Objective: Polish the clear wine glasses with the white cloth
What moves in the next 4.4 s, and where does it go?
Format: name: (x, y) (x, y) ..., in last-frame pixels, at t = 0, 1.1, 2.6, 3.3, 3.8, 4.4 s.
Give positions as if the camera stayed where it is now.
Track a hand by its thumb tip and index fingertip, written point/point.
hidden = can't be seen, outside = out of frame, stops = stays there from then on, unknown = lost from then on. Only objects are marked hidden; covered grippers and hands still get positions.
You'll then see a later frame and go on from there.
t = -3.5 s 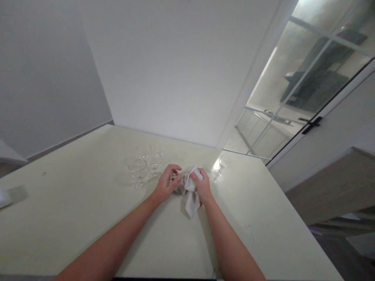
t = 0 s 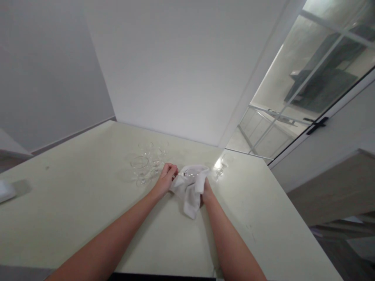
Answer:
white cloth: (191, 190) (184, 202) (184, 197) (185, 191) (187, 190) (183, 200)
clear wine glass: (189, 176) (186, 180) (183, 174) (178, 169) (179, 169) (199, 161)
left hand: (177, 166)/(175, 171) (180, 177)/(190, 175) (185, 176)/(186, 169) (180, 169)/(181, 162) (185, 178)/(177, 158) (207, 169)/(202, 151)
right hand: (196, 176)/(192, 176) (176, 194)/(175, 193) (177, 190)/(177, 187) (187, 178)/(185, 177) (184, 176)/(182, 174) (181, 180)/(179, 176)

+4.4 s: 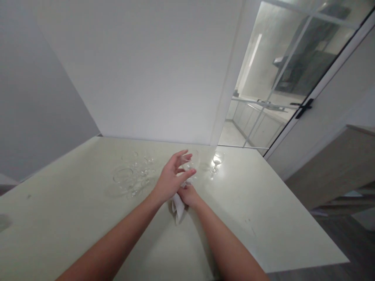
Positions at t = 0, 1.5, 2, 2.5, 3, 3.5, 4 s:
white cloth: (178, 206) (179, 207) (175, 196) (175, 186) (175, 198) (174, 199) (173, 204)
clear wine glass: (189, 164) (203, 161) (201, 164) stops
clear wine glass: (124, 180) (124, 180) (124, 180) (124, 180) (124, 180) (121, 181) (163, 196)
left hand: (194, 171)/(187, 153) (211, 162)/(203, 148) unknown
right hand: (173, 186)/(171, 182) (175, 189)/(171, 191) (173, 191)/(169, 188) (173, 191)/(169, 189) (174, 190)/(170, 188) (173, 190)/(170, 188) (170, 194)/(165, 191)

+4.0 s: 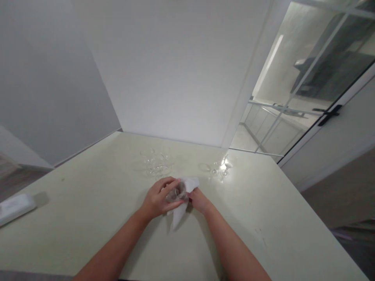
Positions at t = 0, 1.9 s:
left hand: (180, 199)/(179, 182) (171, 185)/(170, 196)

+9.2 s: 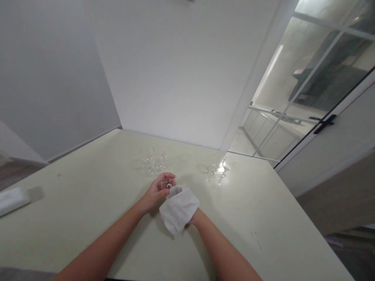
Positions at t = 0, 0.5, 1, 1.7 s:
clear wine glass: (172, 188) (171, 188) (165, 180) (163, 187)
left hand: (168, 191)/(173, 178) (167, 192)/(176, 178) (165, 181)/(167, 171) (171, 195)/(159, 174)

